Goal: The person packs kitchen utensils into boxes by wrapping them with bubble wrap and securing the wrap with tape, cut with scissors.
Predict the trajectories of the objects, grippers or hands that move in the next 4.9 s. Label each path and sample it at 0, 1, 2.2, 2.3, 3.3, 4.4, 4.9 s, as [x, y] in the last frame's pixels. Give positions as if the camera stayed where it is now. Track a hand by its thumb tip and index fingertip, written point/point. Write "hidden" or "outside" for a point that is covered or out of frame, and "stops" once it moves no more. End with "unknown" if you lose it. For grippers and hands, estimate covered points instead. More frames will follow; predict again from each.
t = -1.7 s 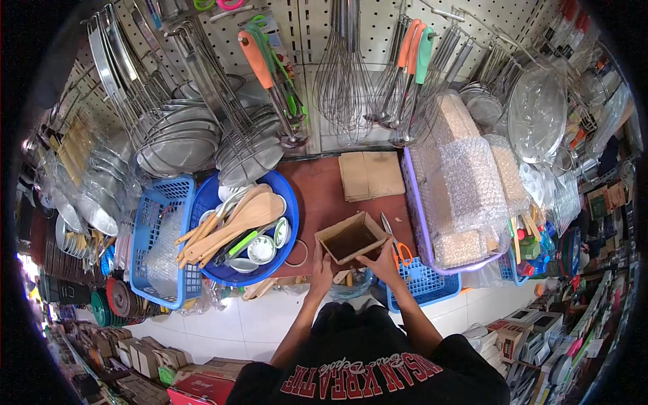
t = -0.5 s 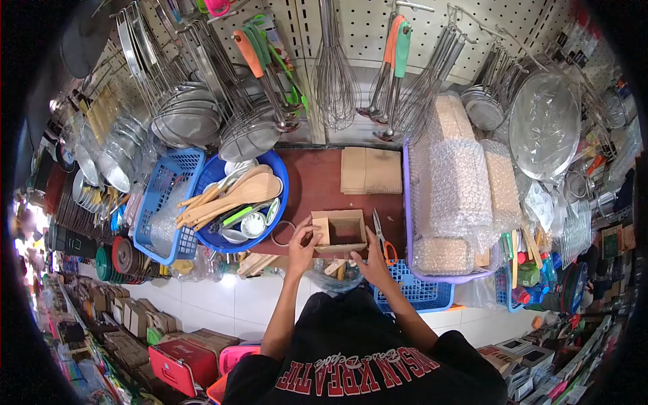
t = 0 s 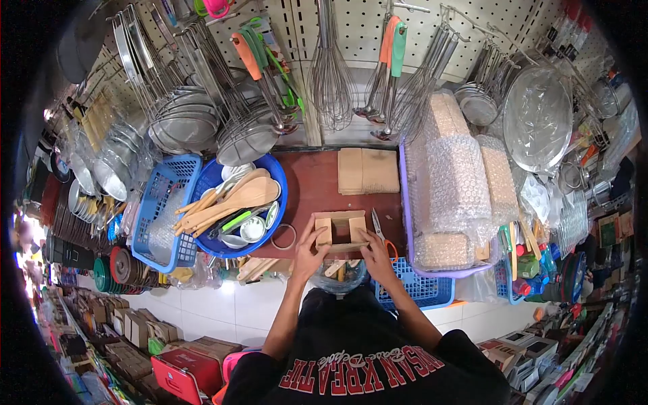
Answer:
roll of clear tape: [283, 236] [283, 236] [291, 240] [292, 239] [315, 244] [311, 241] [310, 240]
left hand: [328, 243]/[325, 228] [318, 236]/[319, 224] [295, 251]/[293, 245] [296, 252]/[294, 245] [316, 275]/[314, 261] [322, 268]/[317, 259] [322, 265]/[318, 257]
right hand: [362, 247]/[361, 230] [357, 240]/[366, 224] [359, 240]/[363, 222] [359, 240]/[363, 221] [320, 269]/[315, 254] [320, 265]/[313, 254] [324, 260]/[318, 250]

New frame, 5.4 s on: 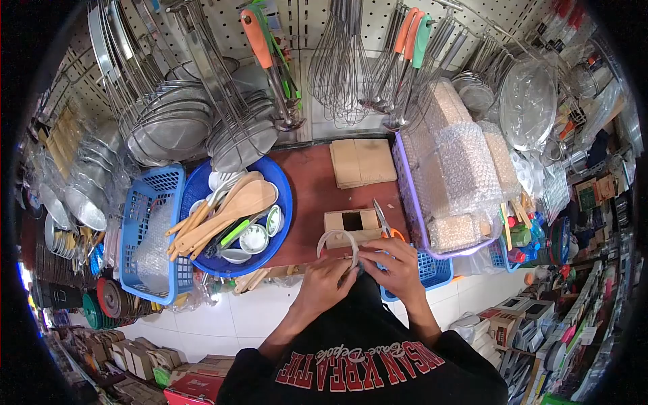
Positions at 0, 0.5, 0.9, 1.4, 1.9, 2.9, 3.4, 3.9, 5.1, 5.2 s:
roll of clear tape: [337, 250] [340, 252] [340, 253] [341, 263] [333, 274] [332, 272] [315, 277] [308, 272] [314, 268] [315, 268]
orange-handled scissors: [386, 226] [386, 226] [386, 226] [386, 226] [386, 226] [386, 226] [385, 231] [384, 241] [357, 283] [357, 282]
left hand: [353, 270]/[350, 265] [354, 271]/[351, 268] [357, 273]/[354, 265] [356, 282]/[352, 274] [341, 286]/[337, 244] [340, 273]/[332, 250] [324, 272]/[326, 272] [317, 266]/[318, 266] [313, 254]/[319, 256] [317, 255]/[321, 255]
right hand: [364, 260]/[364, 252] [367, 261]/[368, 254] [362, 262]/[365, 251] [365, 257]/[368, 254] [357, 262]/[358, 260] [347, 275]/[346, 268] [390, 238]/[393, 233] [383, 254]/[389, 248] [371, 292]/[365, 267] [370, 290]/[364, 266]

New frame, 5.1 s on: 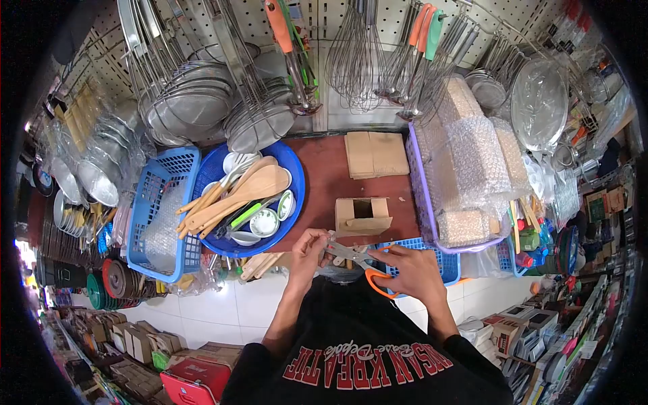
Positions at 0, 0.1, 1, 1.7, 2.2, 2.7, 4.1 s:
roll of clear tape: [322, 249] [323, 249] [308, 230] stops
orange-handled scissors: [364, 264] [364, 263] [412, 234] [398, 218] stops
left hand: [322, 236]/[328, 238] [326, 237]/[330, 237] [341, 253]/[326, 220] [335, 252]/[327, 224] [362, 259]/[342, 224] [371, 261]/[355, 221] [346, 222]/[345, 215]
right hand: [377, 277]/[373, 252] [377, 275]/[373, 251] [409, 253]/[416, 232] [398, 232]/[402, 221] [385, 249]/[386, 241] [370, 250]/[371, 241] [357, 209]/[359, 207]

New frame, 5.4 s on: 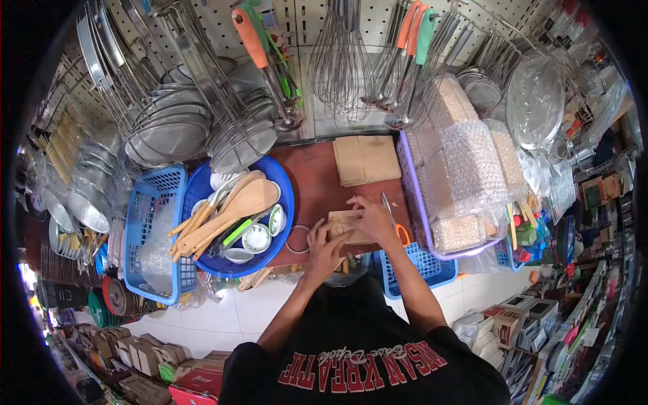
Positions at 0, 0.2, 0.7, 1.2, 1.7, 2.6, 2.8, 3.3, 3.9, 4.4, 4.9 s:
left hand: [341, 242]/[349, 233] [341, 242]/[348, 233] [345, 244]/[346, 235] [347, 247]/[348, 230] [319, 222]/[321, 219] [321, 230]/[316, 222] [353, 230]/[354, 222] [351, 248]/[342, 209] [351, 252]/[340, 211] [347, 247]/[332, 211] [347, 245]/[332, 210]
right hand: [348, 219]/[351, 204] [346, 217]/[351, 202] [348, 216]/[352, 206] [351, 211]/[353, 205] [391, 223]/[392, 203] [367, 243]/[362, 208] [367, 242]/[359, 208] [377, 222]/[377, 199] [362, 247]/[365, 202] stops

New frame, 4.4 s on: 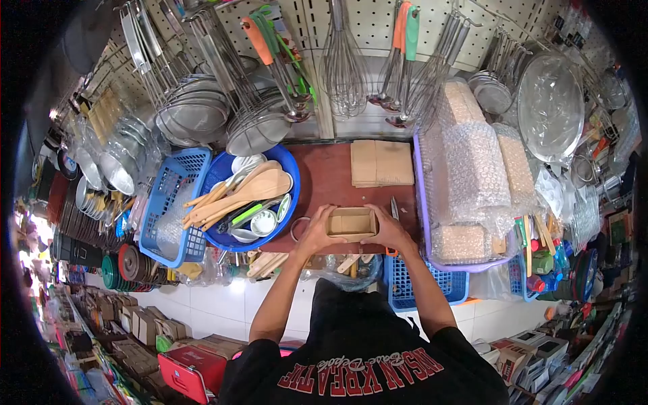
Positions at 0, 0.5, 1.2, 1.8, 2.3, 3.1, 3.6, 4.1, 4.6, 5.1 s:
small brown cardboard box: [351, 223] [353, 221] [349, 208] stops
stack of small white bowls with green pattern: [263, 223] [263, 223] [263, 223] [253, 226] [250, 223] [245, 218] [243, 218] [245, 218] [250, 224] [284, 242]
stack of small white bowls with green pattern: [283, 208] [283, 208] [283, 208] [276, 210] [268, 211] [253, 212] [252, 213] [253, 213] [242, 216] [286, 238]
left hand: [345, 243]/[336, 206] [345, 241]/[335, 204] [260, 236]/[261, 230] [255, 232]/[253, 227] [251, 229]/[249, 226] [245, 226]/[244, 201] [244, 226]/[242, 201] [244, 223]/[244, 202] [233, 213]/[245, 206] [262, 230]/[283, 222]
right hand: [363, 245]/[368, 205] [364, 245]/[367, 203] [309, 225]/[309, 209] [272, 212]/[274, 209] [268, 218]/[275, 209] [256, 212]/[248, 200] [256, 210]/[246, 200] [257, 210]/[251, 200] [240, 208]/[240, 196] [290, 230]/[289, 215]

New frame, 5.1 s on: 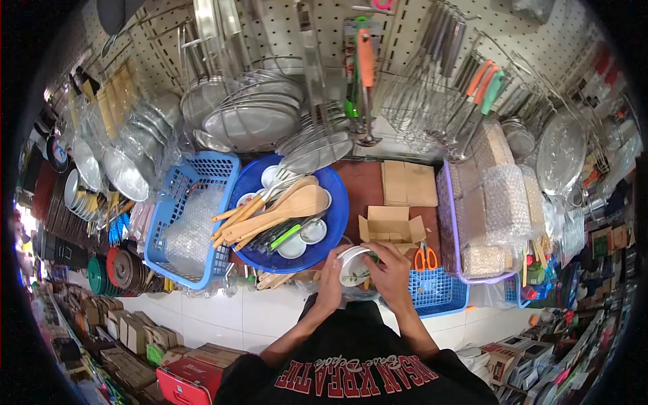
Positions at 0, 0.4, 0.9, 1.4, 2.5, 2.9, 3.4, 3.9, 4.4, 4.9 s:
stack of small white bowls with green pattern: [351, 267] [379, 264] [404, 277] [419, 290] [415, 283] [426, 291] [421, 285] [408, 276] [423, 288] [415, 285]
stack of small white bowls with green pattern: [357, 264] [409, 272] [445, 293] [436, 295] [448, 289] [437, 291] [439, 289] [458, 280] [438, 288] [437, 289]
left hand: [335, 257]/[350, 247] [357, 252]/[381, 248] [388, 268]/[409, 265] [405, 281]/[419, 274] [399, 275]/[417, 269] [416, 282]/[428, 275] [408, 277]/[424, 272] [388, 270]/[408, 262] [412, 280]/[424, 273] [401, 277]/[417, 272]
right hand: [364, 256]/[365, 243] [418, 264]/[421, 257] [449, 284]/[454, 277] [440, 285]/[445, 279] [451, 279]/[452, 274] [441, 282]/[443, 276] [444, 279]/[447, 272] [460, 271]/[460, 265] [443, 279]/[444, 271] [441, 282]/[442, 274]

